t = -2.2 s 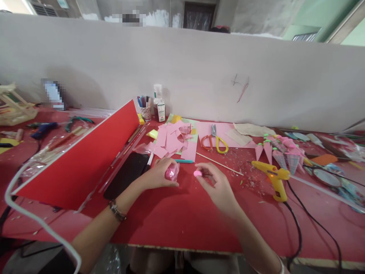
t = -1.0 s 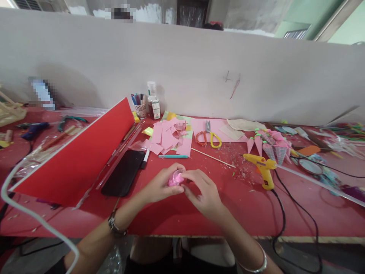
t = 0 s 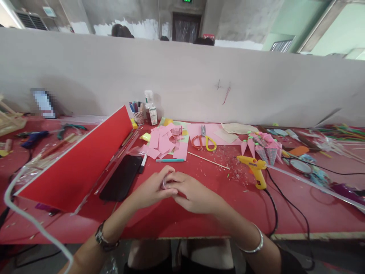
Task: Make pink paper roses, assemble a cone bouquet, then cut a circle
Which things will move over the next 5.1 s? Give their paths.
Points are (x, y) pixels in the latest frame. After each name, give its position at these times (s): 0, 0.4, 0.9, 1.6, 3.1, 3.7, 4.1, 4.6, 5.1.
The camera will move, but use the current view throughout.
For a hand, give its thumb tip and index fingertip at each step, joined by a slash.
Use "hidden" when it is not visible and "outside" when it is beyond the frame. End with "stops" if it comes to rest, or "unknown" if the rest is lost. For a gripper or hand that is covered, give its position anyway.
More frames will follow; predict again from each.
plastic bag of pink clay: (165, 183) (159, 168) (154, 170) (147, 172) stops
pile of pink paper pieces: (163, 141) (163, 141) (163, 141) (167, 137) (168, 132) (167, 131) (167, 133) (168, 134) (171, 133)
yellow clay packet: (146, 137) (146, 137) (146, 137) (146, 137) (151, 134) (149, 134) (150, 134) (139, 136) (132, 138)
left hand: (179, 190)/(175, 181) (164, 172)/(161, 162) (165, 163)/(165, 153) (162, 154)/(153, 145) (149, 139)/(150, 134) (149, 139)/(149, 133) (151, 140)/(150, 134) (141, 141)/(137, 134) (151, 138)/(151, 131)
right hand: (172, 193)/(161, 196) (190, 157)/(182, 156) (175, 159)/(174, 145) (182, 140)/(182, 143) (157, 146)/(157, 139) (162, 142)/(164, 144) (170, 127)/(171, 121) (162, 142)/(160, 134) (165, 136)/(164, 132)

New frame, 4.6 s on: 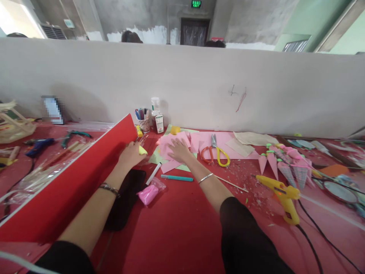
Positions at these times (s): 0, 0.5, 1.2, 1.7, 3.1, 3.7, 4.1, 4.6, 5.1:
pile of pink paper pieces: (174, 148) (177, 146) (179, 141) (180, 145) (176, 147) stops
yellow clay packet: (142, 151) (134, 155) stops
salmon clay packet: (159, 142) (159, 142) (161, 140) hidden (144, 144) stops
left hand: (144, 153)/(140, 144) (155, 149)/(155, 141) (163, 144)/(161, 139) (153, 155)/(152, 151) (167, 140)/(169, 139) (173, 154)/(178, 148) (171, 156)/(179, 150) (176, 154)/(178, 149) (187, 157)/(193, 148)
right hand: (167, 153)/(166, 144) (170, 147)/(169, 142) (172, 149)/(170, 142) (171, 139)/(169, 141) (181, 138)/(180, 142) (186, 136)/(181, 131) unknown

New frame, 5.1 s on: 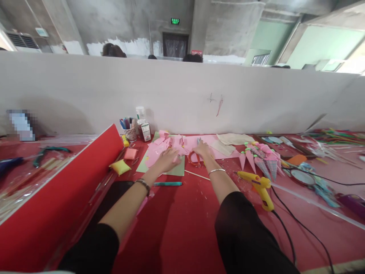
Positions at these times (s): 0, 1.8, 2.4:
left hand: (175, 162)/(180, 153) (191, 153)/(184, 149) unknown

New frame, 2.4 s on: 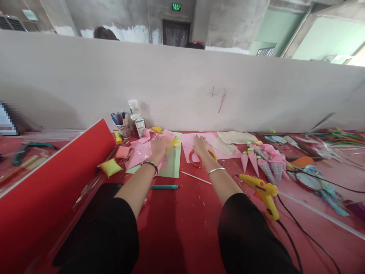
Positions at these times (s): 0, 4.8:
large pink paper sheet: (209, 146) (203, 140)

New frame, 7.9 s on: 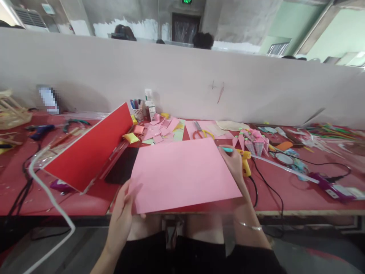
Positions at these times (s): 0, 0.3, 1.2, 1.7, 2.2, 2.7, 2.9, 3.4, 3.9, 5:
large pink paper sheet: (182, 174) (178, 187) (188, 181) (188, 181) (186, 183) (187, 184) (187, 184) (187, 184) (188, 183) (191, 183)
teal pen: (227, 150) (239, 173) (197, 214) (231, 198) (207, 167) (188, 184) (190, 185) (186, 185) (183, 184) (176, 171)
left hand: (135, 191)/(135, 181) (149, 211)/(152, 204) (185, 227)/(182, 217) (173, 228)/(171, 242) (149, 192)/(159, 187) (154, 184)/(157, 181) (154, 184)/(157, 181) (154, 185)/(157, 181) (154, 185)/(157, 181) (154, 185)/(150, 193)
right hand: (223, 149)/(223, 150) (242, 168)/(248, 177) (187, 208)/(187, 220) (228, 185)/(233, 205) (209, 166)/(206, 166) (180, 174)/(189, 176) (178, 178)/(187, 178) (174, 184)/(183, 183) (170, 182)/(182, 183) (174, 165)/(173, 171)

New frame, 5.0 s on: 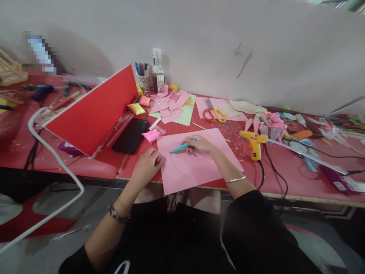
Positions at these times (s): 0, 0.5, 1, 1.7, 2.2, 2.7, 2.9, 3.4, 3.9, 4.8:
teal pen: (183, 147) (183, 142) (189, 139) (185, 151) (188, 140) (186, 155) (185, 151) (194, 141) (186, 149) (191, 147)
left hand: (161, 158)/(157, 165) (161, 158)/(158, 163) (160, 158)/(162, 154) (160, 158)/(164, 152) (160, 158)/(164, 152) (159, 158)/(164, 152) (159, 158)/(164, 152) (159, 158)/(163, 152) (159, 158)/(164, 152) (163, 164)/(165, 155)
right hand: (183, 141)/(181, 146) (186, 140)/(182, 140) (191, 141)/(190, 140) (186, 151)/(185, 152) (189, 141)/(187, 140) (188, 154)/(185, 155) (186, 151)/(184, 151) (194, 143)/(192, 142) (187, 149)/(184, 149) (192, 148)/(189, 147)

